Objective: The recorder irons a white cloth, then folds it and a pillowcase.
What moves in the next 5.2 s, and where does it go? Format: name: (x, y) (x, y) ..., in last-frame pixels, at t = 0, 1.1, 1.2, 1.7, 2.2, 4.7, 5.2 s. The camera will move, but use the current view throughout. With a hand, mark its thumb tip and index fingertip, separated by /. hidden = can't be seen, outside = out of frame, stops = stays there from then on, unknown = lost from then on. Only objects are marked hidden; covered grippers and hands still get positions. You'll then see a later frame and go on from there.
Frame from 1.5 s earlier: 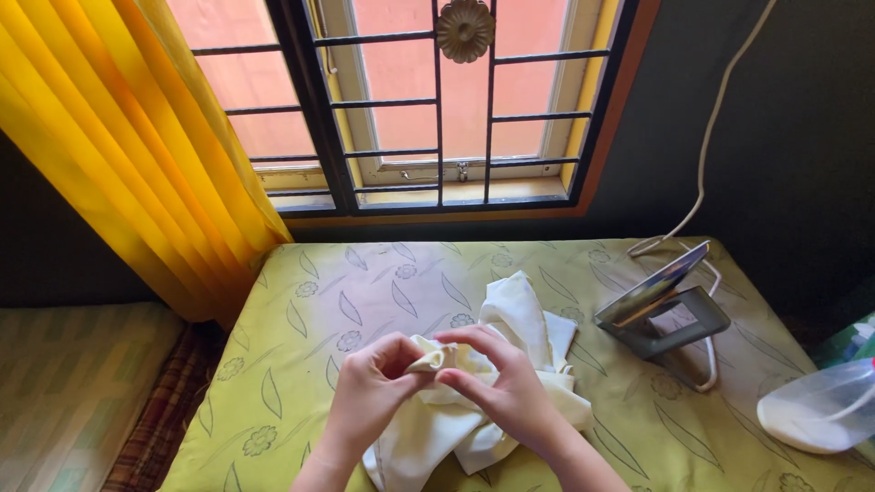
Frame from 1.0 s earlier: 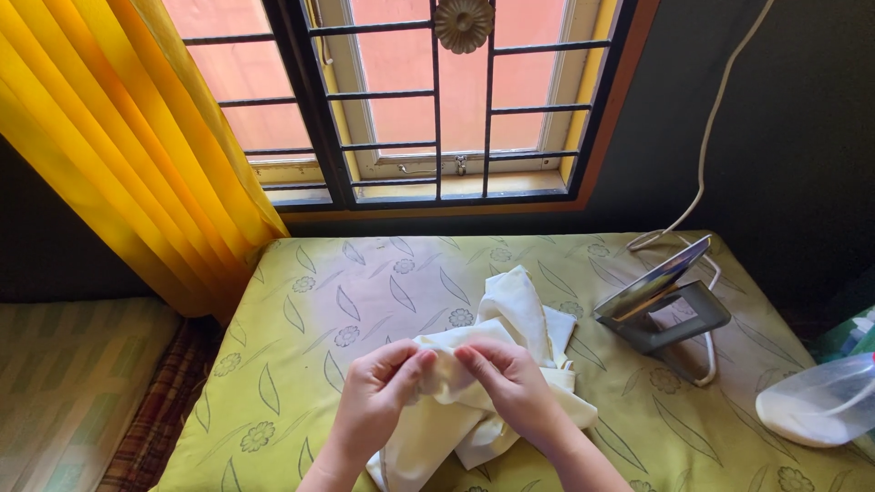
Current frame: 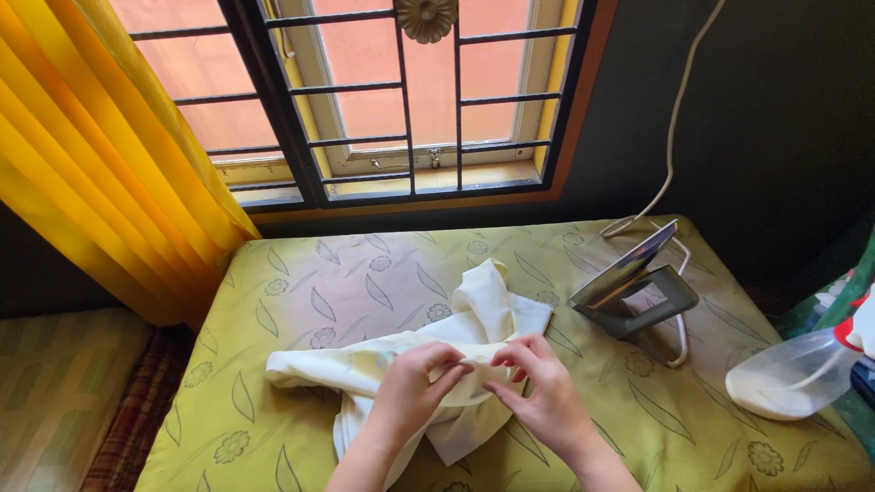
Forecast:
right hand: (491, 382)/(497, 360) (483, 395)/(500, 389) (485, 406)/(502, 403) (503, 397)/(502, 394) (511, 375)/(514, 367) unknown

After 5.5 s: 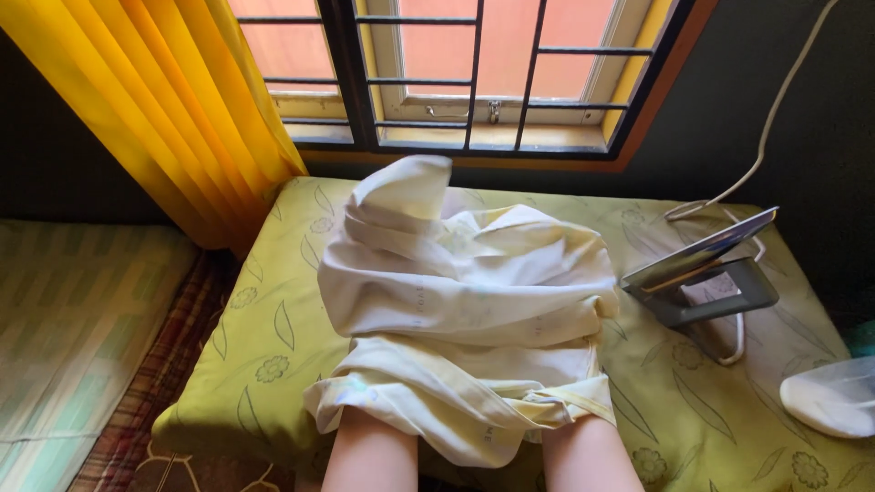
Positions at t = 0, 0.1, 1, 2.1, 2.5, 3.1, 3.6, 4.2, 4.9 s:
white pillowcase with faint print: hidden hidden (474, 326) (474, 279) (459, 209) (454, 283) (460, 286) (454, 289) (458, 295)

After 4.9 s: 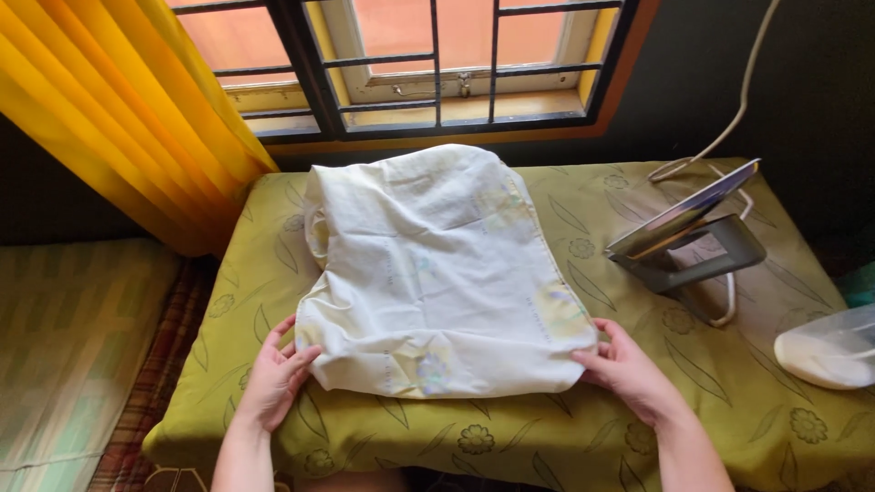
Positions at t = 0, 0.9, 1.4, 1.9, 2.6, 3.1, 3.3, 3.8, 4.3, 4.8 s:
white pillowcase with faint print: (435, 276) (452, 280) (471, 285) (447, 268) (432, 272) (430, 274) (430, 274) (431, 272) (447, 279) (437, 281)
left hand: (315, 347)/(300, 316) (317, 356)/(310, 322) (320, 353)/(315, 326) (383, 361)/(385, 355) (483, 361)/(477, 320) (449, 352)/(460, 340) (448, 353)/(459, 340) (450, 352)/(461, 339) (335, 385)/(331, 396) (347, 422)/(348, 403)
right hand: (574, 352)/(580, 324) (623, 327)/(617, 321) (641, 326)/(636, 320) (623, 309)/(610, 327) (552, 366)/(562, 345) (567, 386)/(566, 374) (580, 362)/(576, 346) (597, 364)/(597, 352) (630, 338)/(629, 339) (611, 337)/(616, 343)

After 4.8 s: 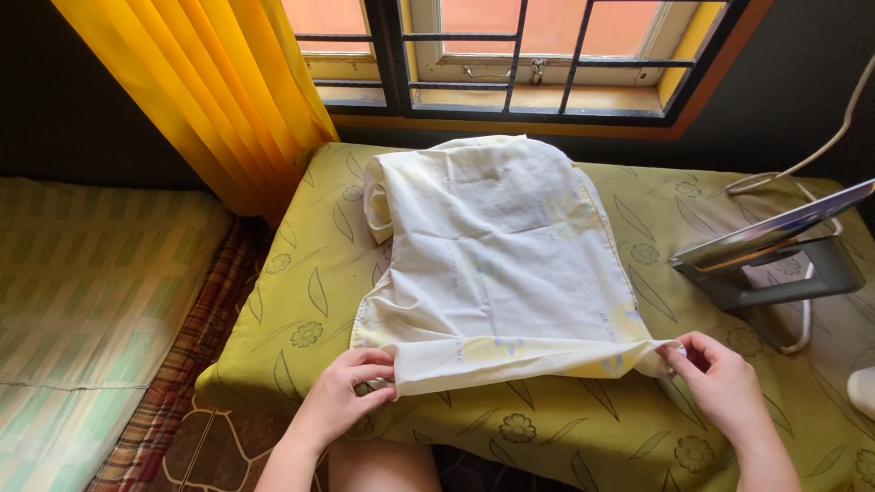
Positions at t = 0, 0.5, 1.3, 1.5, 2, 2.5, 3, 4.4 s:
white pillowcase with faint print: (492, 267) (487, 256) (486, 276) (484, 277) (509, 306) (533, 327) (531, 369) (502, 215)
grey clothes iron: (768, 254) (768, 254) (816, 247) stops
left hand: (389, 390)/(391, 373) (332, 346)/(327, 331) (357, 310)/(359, 294) (383, 305)/(356, 270) (443, 423)/(455, 419) (454, 314)/(450, 277) (476, 255)/(479, 230) (263, 264)/(268, 261)
right hand: (665, 351)/(668, 357) (678, 353)/(688, 345) (809, 269)/(837, 276) (771, 280)/(819, 293) (626, 335)/(625, 335) (707, 405)/(699, 396) (727, 420)/(712, 410) (721, 323)/(696, 293)

